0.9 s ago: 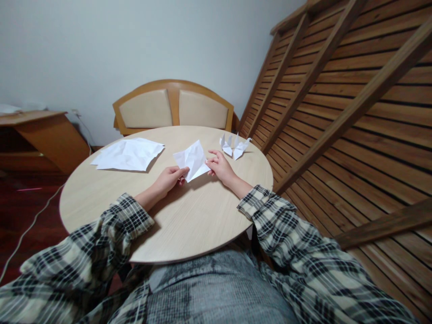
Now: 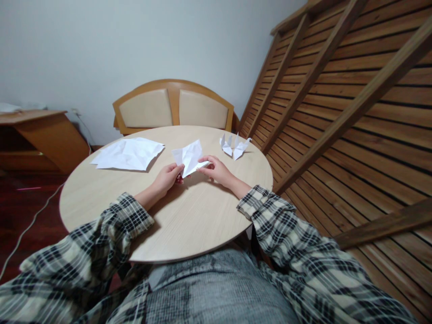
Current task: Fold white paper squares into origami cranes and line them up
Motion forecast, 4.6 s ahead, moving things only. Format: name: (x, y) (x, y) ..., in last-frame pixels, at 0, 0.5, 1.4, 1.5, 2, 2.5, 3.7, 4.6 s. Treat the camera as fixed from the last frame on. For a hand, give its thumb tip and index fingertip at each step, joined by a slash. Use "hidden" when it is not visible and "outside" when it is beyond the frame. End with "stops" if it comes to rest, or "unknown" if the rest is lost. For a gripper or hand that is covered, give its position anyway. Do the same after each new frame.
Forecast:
partly folded white origami paper: (191, 158) (190, 158) (189, 157) (189, 157) (191, 160) (193, 167) (193, 176) (197, 173)
left hand: (185, 166)/(183, 174) (185, 165)/(183, 174) (184, 165)/(184, 172) (184, 165)/(184, 172) (187, 167)/(187, 174) (182, 159)/(183, 177) (184, 178)/(191, 174) (182, 163)/(187, 173)
right hand: (197, 170)/(198, 162) (197, 170)/(198, 162) (199, 168)/(197, 158) (199, 168)/(197, 158) (204, 168)/(198, 160) (205, 163)/(201, 161) (206, 176)/(199, 176) (205, 169)/(204, 166)

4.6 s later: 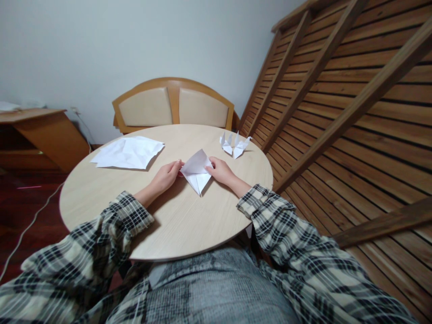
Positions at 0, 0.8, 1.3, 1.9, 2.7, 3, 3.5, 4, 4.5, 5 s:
partly folded white origami paper: (197, 172) (198, 174) (197, 176) (196, 175) (193, 174) (196, 174) (196, 175) (190, 175) (191, 177) (187, 183)
left hand: (182, 162)/(187, 171) (189, 167)/(193, 168) (191, 171)/(192, 167) (187, 176)/(185, 175) (184, 172)/(182, 173) (187, 174)/(186, 174) (187, 173)/(186, 174) (184, 172)/(184, 170) (186, 172)/(183, 174) (187, 168)/(183, 173)
right hand: (205, 167)/(203, 164) (206, 166)/(202, 162) (203, 167)/(199, 162) (207, 162)/(200, 161) (199, 169)/(201, 173) (204, 173)/(202, 173) (201, 170)/(202, 173) (200, 170)/(199, 175) (197, 167)/(200, 177) (196, 172)/(201, 182)

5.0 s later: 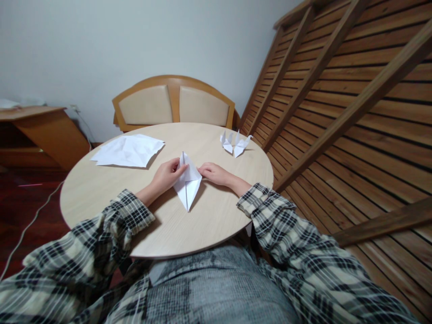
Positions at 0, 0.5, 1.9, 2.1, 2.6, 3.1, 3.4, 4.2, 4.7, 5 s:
partly folded white origami paper: (188, 181) (185, 184) (189, 186) (189, 187) (189, 187) (190, 187) (189, 186) (193, 177) stops
left hand: (188, 166)/(183, 171) (185, 163)/(184, 172) (189, 160)/(190, 161) (190, 162)/(190, 162) (189, 161)/(188, 165) (192, 161)/(188, 165) (186, 157)/(187, 164) (192, 176)/(188, 173) (186, 169)/(188, 155) (184, 171)/(189, 157)
right hand: (196, 170)/(201, 180) (194, 175)/(198, 181) (193, 178)/(200, 182) (193, 179)/(200, 183) (193, 179)/(201, 183) (194, 179)/(201, 182) (193, 181)/(199, 181) (200, 175)/(200, 173) (201, 171)/(203, 173) (203, 173)/(202, 169)

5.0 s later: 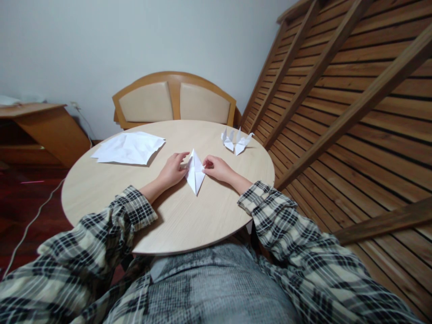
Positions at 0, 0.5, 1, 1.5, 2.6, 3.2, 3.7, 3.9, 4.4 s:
left hand: (186, 168)/(190, 155) (190, 168)/(192, 170) (198, 180)/(195, 171) (194, 179)/(196, 174) (195, 182)/(193, 176) (194, 181)/(191, 176) (193, 178)/(191, 177) (192, 177)/(191, 176) (188, 175)/(190, 173)
right hand: (204, 171)/(203, 167) (203, 170)/(200, 170) (205, 168)/(200, 169) (207, 170)/(196, 171) (201, 173)/(197, 174) (201, 180)/(200, 179) (200, 176)/(200, 177) (199, 177)/(200, 178) (203, 174)/(202, 176)

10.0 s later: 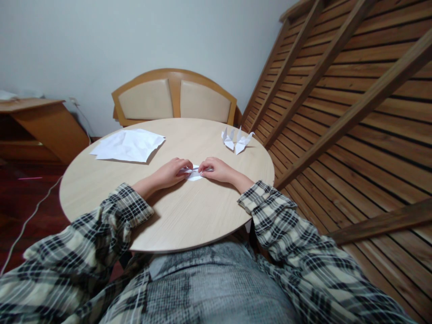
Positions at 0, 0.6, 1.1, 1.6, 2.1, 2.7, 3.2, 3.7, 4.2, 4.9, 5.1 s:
left hand: (188, 174)/(191, 172) (187, 174)/(190, 172) (184, 175)/(189, 173) (185, 174)/(194, 174) (190, 178)/(193, 174) (192, 179)/(193, 172) (194, 182)/(193, 167) (193, 179)/(190, 170) (193, 176)/(188, 170) (192, 176)/(191, 165) (192, 176)/(192, 156)
right hand: (201, 174)/(199, 175) (199, 173)/(203, 175) (201, 173)/(205, 175) (206, 174)/(203, 176) (200, 178)/(199, 173) (200, 171)/(201, 169) (199, 172)/(202, 173) (200, 168)/(204, 175) (200, 165)/(200, 164) stops

